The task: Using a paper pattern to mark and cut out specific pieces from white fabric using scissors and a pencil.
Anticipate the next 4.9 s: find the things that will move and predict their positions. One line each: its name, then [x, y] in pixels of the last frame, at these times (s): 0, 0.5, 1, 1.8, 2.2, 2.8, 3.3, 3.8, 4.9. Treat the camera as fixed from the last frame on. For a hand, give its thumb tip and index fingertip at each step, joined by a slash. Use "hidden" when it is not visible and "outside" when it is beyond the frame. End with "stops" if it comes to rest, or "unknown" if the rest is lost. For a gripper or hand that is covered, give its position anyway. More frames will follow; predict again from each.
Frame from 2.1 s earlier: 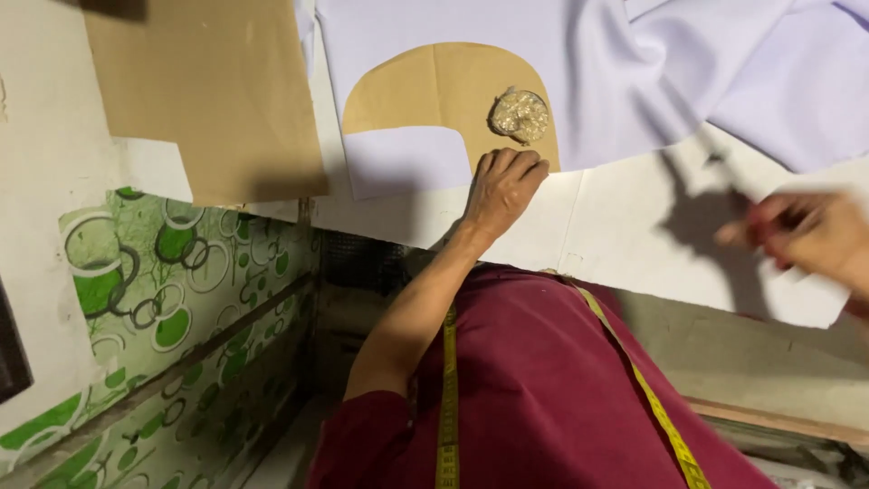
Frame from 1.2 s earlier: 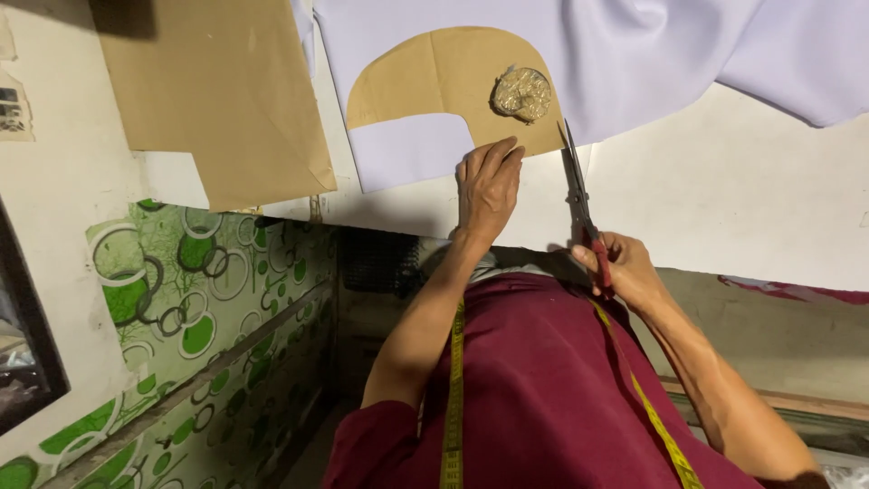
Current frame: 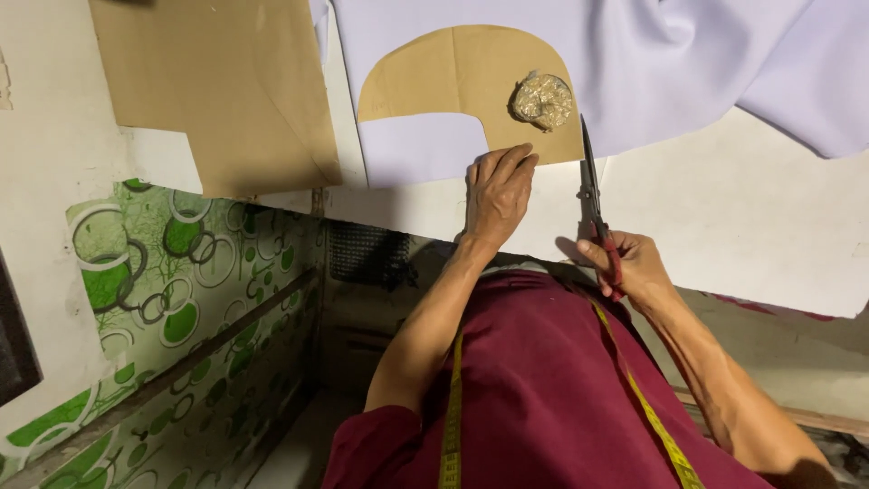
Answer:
red-handled scissors: [595, 206] [595, 190] [592, 170] [599, 160] [597, 145] [603, 125] [610, 105] [614, 87] [614, 52]
left hand: [529, 170]/[536, 160] [528, 168]/[536, 157] [528, 167]/[535, 155] [528, 164]/[536, 153] [527, 164]/[534, 153] [503, 113]/[475, 78] stops
right hand: [576, 242]/[602, 264] [570, 225]/[600, 247] [571, 207]/[602, 230] [580, 199]/[616, 216] [580, 183]/[617, 199] [590, 160]/[631, 173] [606, 150]/[641, 156] [621, 133]/[638, 137] [640, 94]/[664, 81]

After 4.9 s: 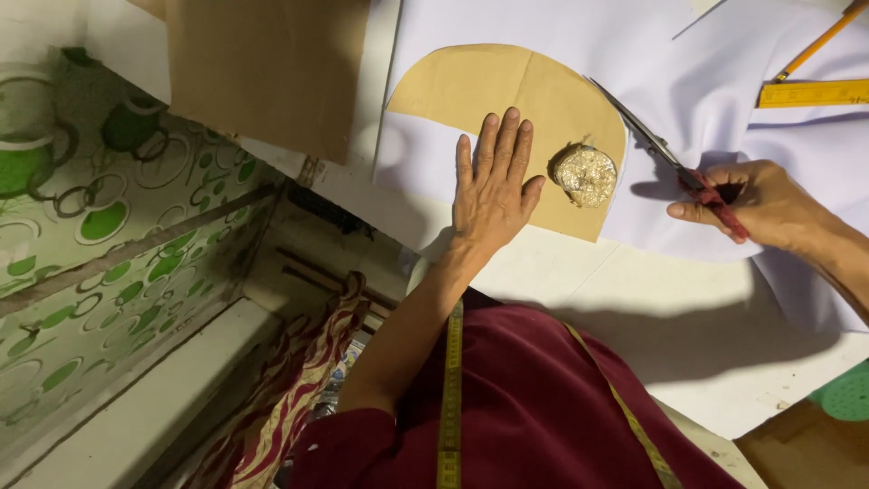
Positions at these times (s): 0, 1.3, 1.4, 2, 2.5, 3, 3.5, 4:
red-handled scissors: [669, 159] [675, 128] [672, 123] [669, 112] [665, 96] [642, 74] [622, 59] [620, 48]
left hand: [543, 175]/[527, 122] [549, 134]/[533, 74] [549, 135]/[532, 74] [548, 132]/[518, 72] [533, 128]/[506, 72] [525, 123]/[465, 77] [497, 115]/[450, 75] [485, 113]/[444, 74]
right hand: [672, 213]/[699, 212] [694, 184]/[705, 174] [690, 158]/[704, 149] [721, 114]/[722, 125] [708, 92]/[701, 107] [679, 120]/[667, 81] [658, 101]/[653, 71] [657, 87]/[643, 53]

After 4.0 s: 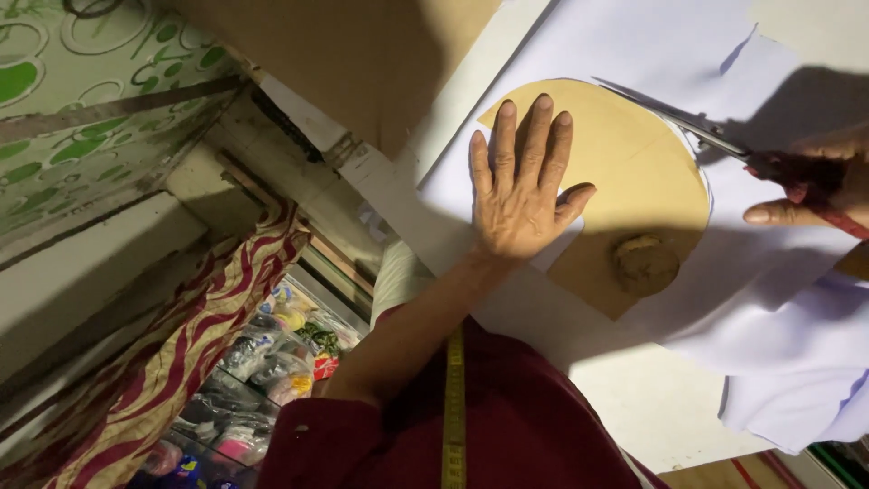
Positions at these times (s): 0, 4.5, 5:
red-handled scissors: [733, 149] [647, 58] [818, 327]
left hand: [595, 186]/[565, 117] [606, 182]/[583, 113] [589, 222]/[632, 166]
right hand: [751, 210]/[753, 166] outside [737, 352]/[750, 370]

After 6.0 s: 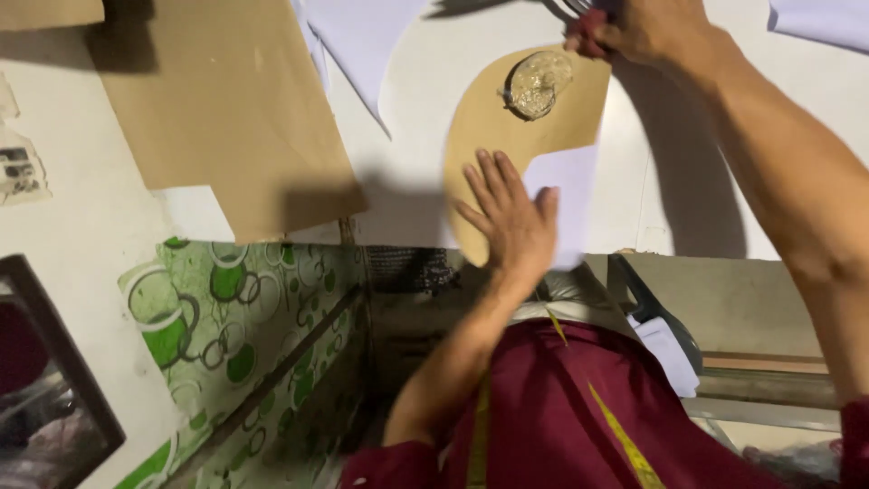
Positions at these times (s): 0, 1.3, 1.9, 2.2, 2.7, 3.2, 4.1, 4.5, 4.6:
red-handled scissors: hidden [752, 299] [709, 325] [622, 289] [608, 272] [608, 269] [671, 293] [707, 283] [709, 279]
curved brown paper pattern: [502, 136] [549, 133] [556, 131] stops
rounded white fabric piece: [563, 190] [648, 146] stops
left hand: [551, 186]/[501, 148] [627, 218]/[623, 168] [609, 209]/[626, 170] [625, 210]/[638, 174] [622, 212]/[644, 181] [612, 210]/[637, 180] [612, 220]/[615, 171] [610, 227]/[599, 174] [612, 226]/[599, 174]

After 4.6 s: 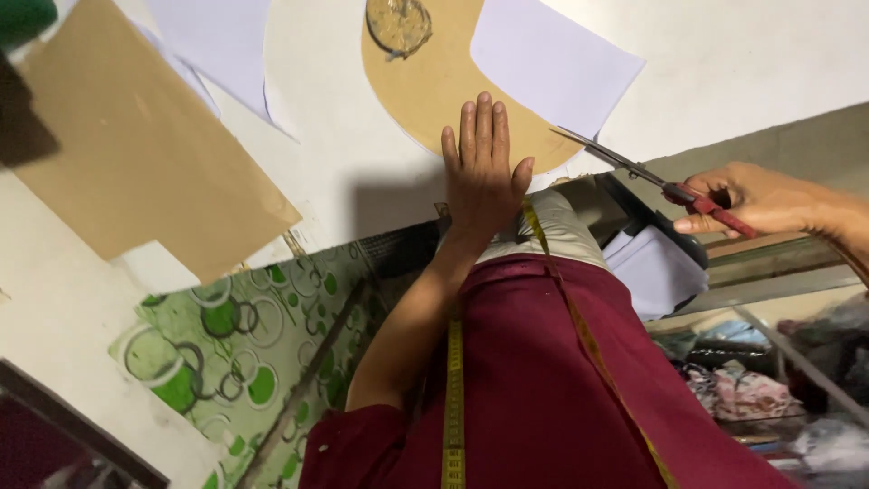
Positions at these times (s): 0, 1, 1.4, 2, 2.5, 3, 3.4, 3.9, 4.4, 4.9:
red-handled scissors: [652, 178] [655, 158] [661, 153] [658, 155] [658, 154] [636, 162] [626, 165] [601, 159] [585, 153] [570, 140]
left hand: [531, 156]/[498, 106] [532, 155]/[499, 104] [532, 156]/[499, 105] [531, 157]/[499, 105] [531, 158]/[498, 106] [532, 156]/[496, 106] [532, 155]/[492, 105] [531, 154]/[490, 104] [473, 131]/[477, 104] [549, 185]/[488, 106]
right hand: [673, 230]/[721, 216] [691, 209]/[722, 190] [695, 205]/[742, 176] [695, 207]/[738, 177] [696, 204]/[746, 174] [671, 211]/[712, 200] [657, 218]/[699, 212] [621, 213]/[672, 202] [596, 203]/[648, 193] [582, 193]/[620, 190]

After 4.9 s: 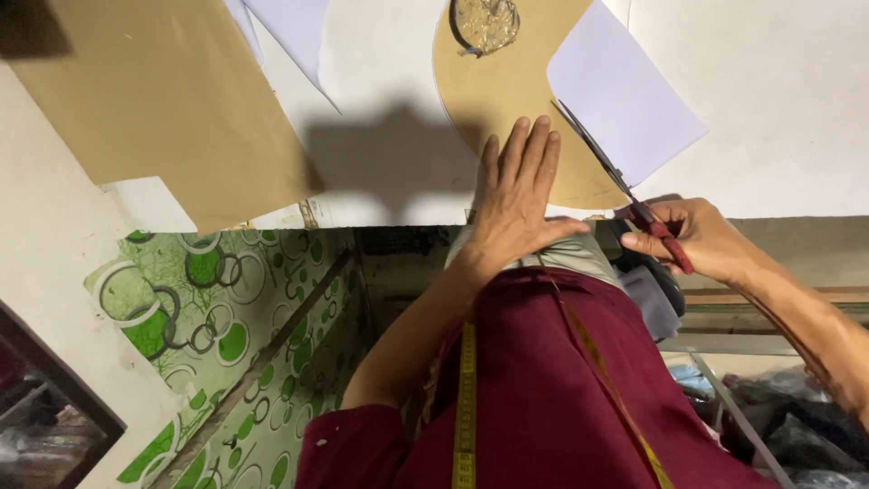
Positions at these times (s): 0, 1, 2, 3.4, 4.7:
red-handled scissors: [625, 187] [614, 176] [596, 162] [567, 142] [530, 107]
curved brown paper pattern: [502, 90] [504, 91] [502, 79] [518, 50] outside
rounded white fabric piece: [611, 101] [596, 129] [553, 179] [498, 126] [499, 21]
left hand: [593, 225]/[556, 134] [558, 183]/[564, 132] [549, 174]/[560, 130] [487, 119]/[485, 107] outside
right hand: [623, 242]/[661, 249] [613, 231]/[669, 236] [588, 219]/[629, 228] [538, 193]/[565, 227] [475, 128]/[478, 176]

